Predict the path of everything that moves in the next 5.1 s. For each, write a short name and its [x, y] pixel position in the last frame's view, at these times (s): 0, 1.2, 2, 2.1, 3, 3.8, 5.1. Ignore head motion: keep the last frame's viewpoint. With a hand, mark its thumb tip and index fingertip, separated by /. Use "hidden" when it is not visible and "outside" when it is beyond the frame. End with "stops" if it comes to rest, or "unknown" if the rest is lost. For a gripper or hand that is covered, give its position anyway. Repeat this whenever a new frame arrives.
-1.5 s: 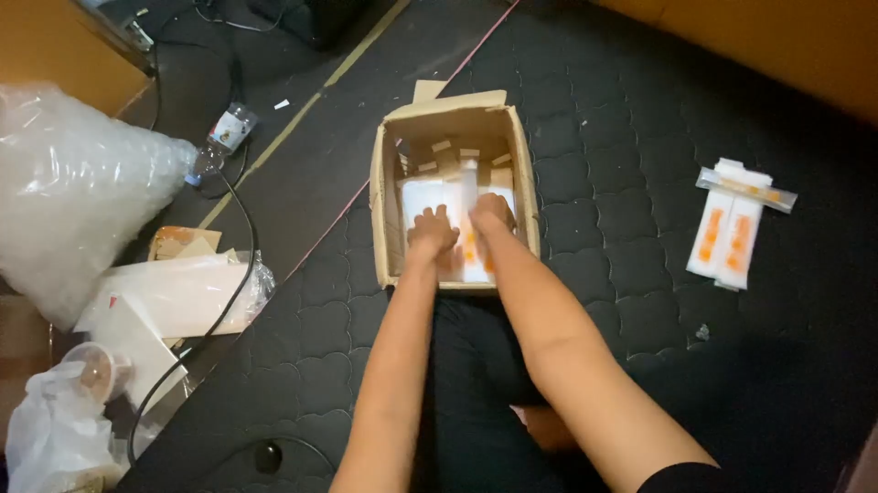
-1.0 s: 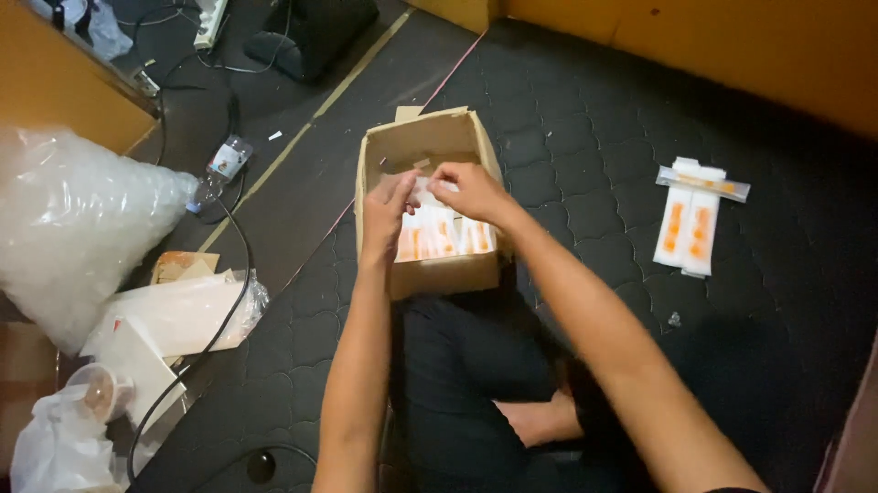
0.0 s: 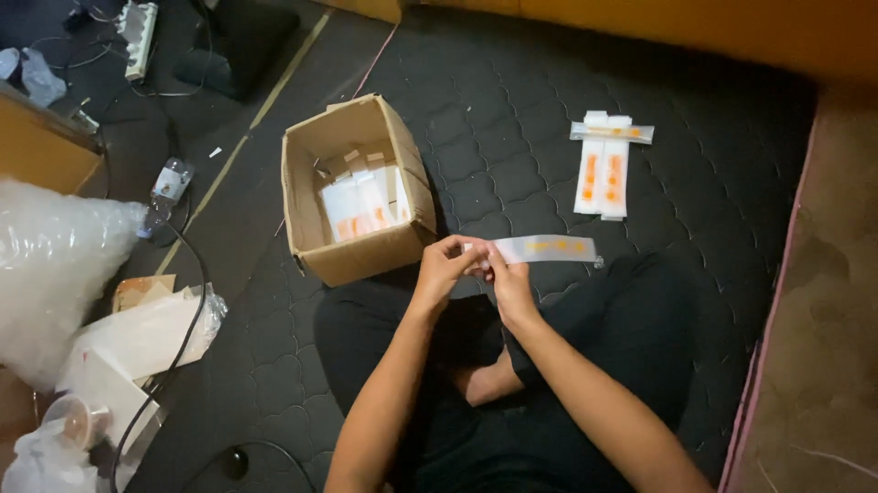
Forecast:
clear plastic sleeve with orange print: [532, 249] [503, 246] [506, 247] [518, 249] [497, 259] [478, 267] [479, 269]
left hand: [486, 249]/[484, 244] [448, 244]/[449, 249] [450, 249]/[450, 251] [460, 265]/[461, 261] [491, 216]/[488, 235] [467, 207]/[471, 212] [468, 208]/[472, 213]
right hand: [487, 246]/[483, 252] [562, 236]/[555, 246] [563, 236]/[557, 241] [571, 230]/[565, 233] [490, 259]/[491, 261] [485, 306]/[482, 303] [485, 306]/[482, 302]

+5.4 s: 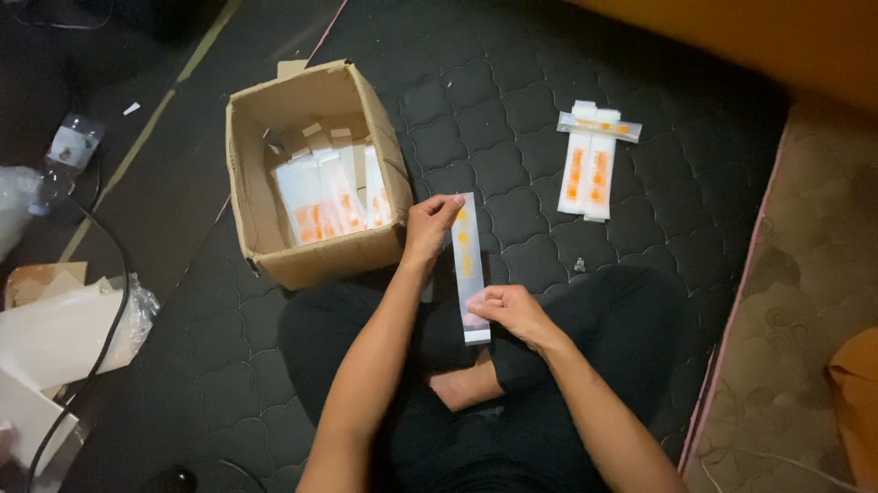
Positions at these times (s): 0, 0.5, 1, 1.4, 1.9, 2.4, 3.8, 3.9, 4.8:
clear plastic sleeve with orange print: [469, 267] [480, 261] [500, 259] [536, 259] [501, 260] [505, 258] [507, 257] [508, 257] [482, 278]
left hand: [461, 201]/[463, 205] [463, 228]/[462, 226] [478, 257]/[479, 256] [494, 269]/[493, 270] [428, 268]/[426, 268] [434, 264]/[431, 268] [436, 264]/[434, 267] [440, 265]/[439, 267] [495, 276]/[500, 269]
right hand: [475, 308]/[470, 304] [508, 274]/[509, 264] [490, 274]/[476, 284] [508, 255]/[490, 255] [560, 239]/[538, 233] [565, 240]/[543, 232] [572, 242]/[547, 234] [574, 242]/[549, 235] [484, 285]/[484, 290]

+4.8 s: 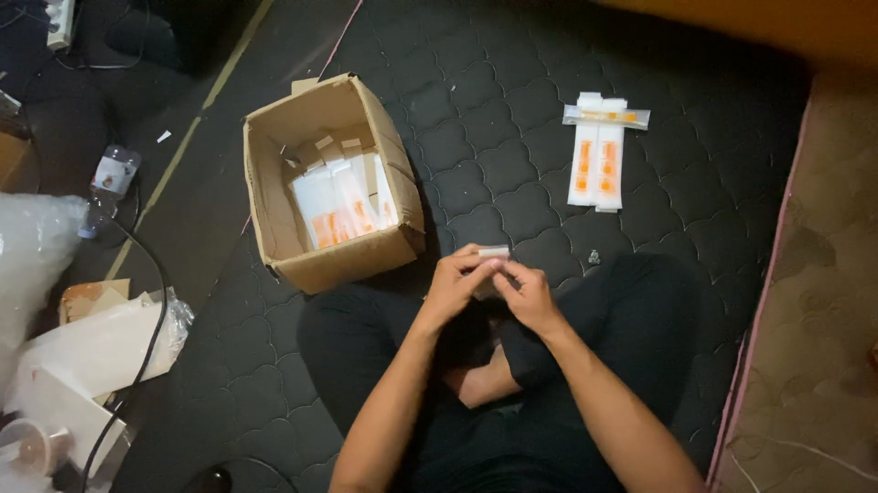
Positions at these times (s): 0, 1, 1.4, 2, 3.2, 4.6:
clear plastic sleeve with orange print: [490, 271] [474, 230] [470, 222] [472, 228] [496, 248] [471, 256]
left hand: [501, 267]/[505, 260] [469, 174]/[475, 188] [462, 167]/[470, 177] [467, 171]/[471, 180] [489, 216]/[495, 225] [456, 192]/[463, 196]
right hand: [493, 278]/[493, 283] [480, 299]/[480, 301] [488, 289]/[475, 294] [482, 301]/[475, 295] [516, 212]/[485, 222] [498, 293]/[471, 308]

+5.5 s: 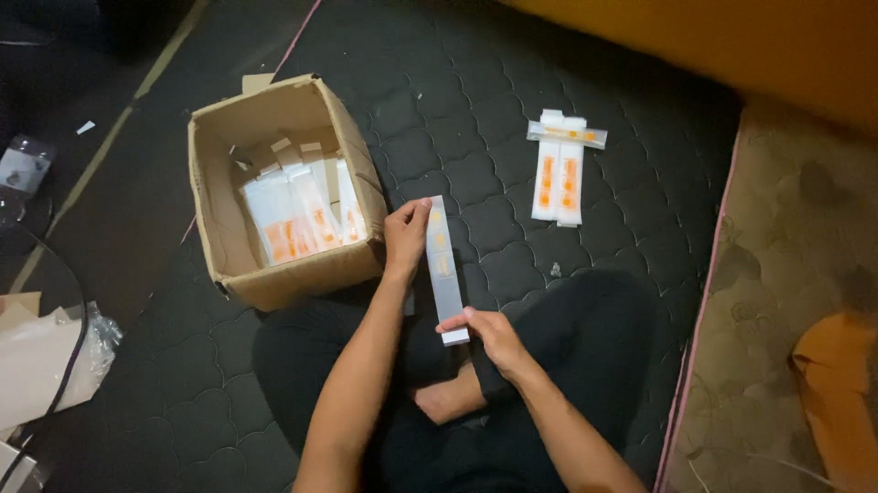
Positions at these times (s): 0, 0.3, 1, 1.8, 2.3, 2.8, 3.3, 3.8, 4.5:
clear plastic sleeve with orange print: [443, 270] [473, 244] [467, 261] [485, 254] [482, 248] [483, 248] [483, 249] [486, 249] [455, 288]
left hand: [426, 203]/[434, 204] [425, 207]/[431, 208] [450, 264]/[451, 266] [410, 266]/[406, 283] [410, 262]/[406, 280] [413, 260]/[410, 277] [412, 261]/[410, 277] [416, 265]/[412, 279] [446, 283]/[452, 272]
right hand: [467, 308]/[443, 324] [488, 299]/[493, 291] [456, 268]/[433, 267] [525, 234]/[498, 226] [536, 228]/[513, 218] [538, 229]/[515, 219] [538, 228]/[515, 220] [540, 230]/[519, 221] [449, 278]/[437, 285]

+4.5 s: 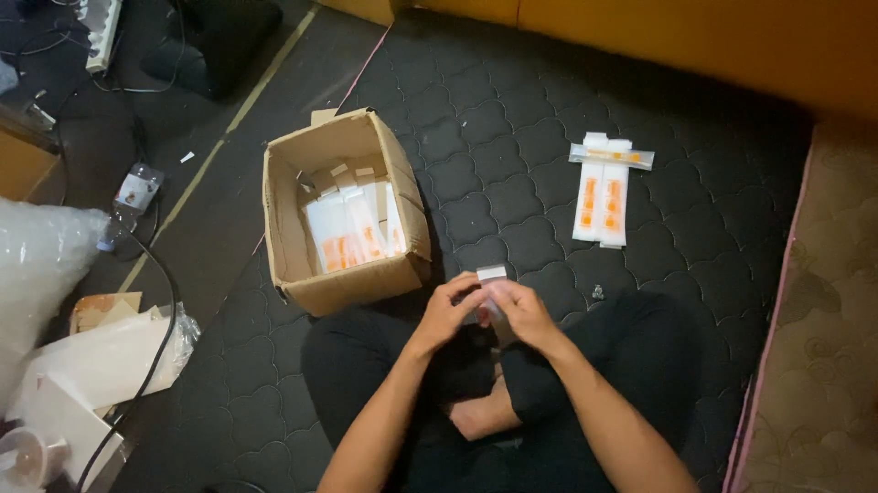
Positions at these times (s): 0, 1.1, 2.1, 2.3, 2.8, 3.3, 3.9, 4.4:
clear plastic sleeve with orange print: [494, 301] [479, 279] [478, 278] [479, 277] [479, 277] [503, 308] [509, 311] [491, 293]
left hand: [484, 296]/[491, 286] [474, 215]/[474, 232] [472, 215]/[475, 227] [472, 214]/[475, 227] [473, 213]/[475, 229] [518, 272]/[522, 277] [514, 261]/[525, 261] [489, 231]/[502, 240]
right hand: [489, 292]/[476, 298] [484, 317]/[472, 336] [485, 316]/[473, 334] [487, 314]/[473, 333] [487, 315]/[475, 333] [535, 279]/[509, 276] [524, 277]/[519, 265] [488, 298]/[483, 296]

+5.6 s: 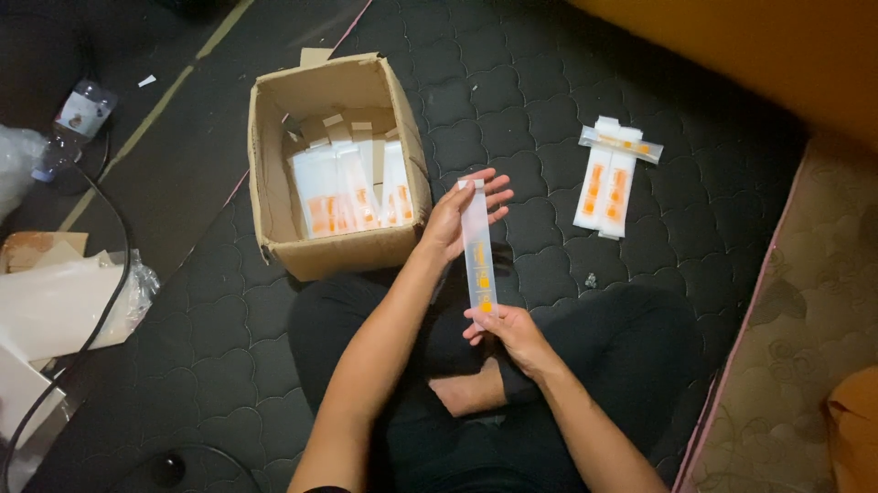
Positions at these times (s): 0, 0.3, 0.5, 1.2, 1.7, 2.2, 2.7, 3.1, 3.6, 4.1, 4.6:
clear plastic sleeve with orange print: [477, 251] [478, 250] [478, 250] [472, 250] [493, 248] [583, 137] [598, 163] [642, 167] [580, 172] [564, 187] [556, 189]
narrow folded plastic packet with orange print: [621, 144] [621, 144] [621, 144] [621, 144] [621, 144] [621, 144] [586, 141] [584, 152] [595, 103] [587, 120] [583, 130]
left hand: [471, 181]/[490, 169] [471, 180]/[491, 169] [472, 181]/[491, 169] [467, 179]/[487, 167] [485, 165]/[507, 154] [545, 162]/[535, 149] [554, 164]/[569, 135] [557, 163]/[563, 151] [567, 125]/[566, 112] [554, 143]/[555, 126] [550, 151]/[557, 133]
right hand: [479, 314]/[466, 313] [479, 314]/[466, 313] [479, 312]/[466, 313] [472, 316]/[461, 316] [492, 251]/[491, 240] [585, 153]/[587, 143] [603, 171]/[604, 165] [648, 179]/[646, 172] [589, 178]/[588, 173] [559, 185]/[564, 178] [553, 183]/[558, 179]

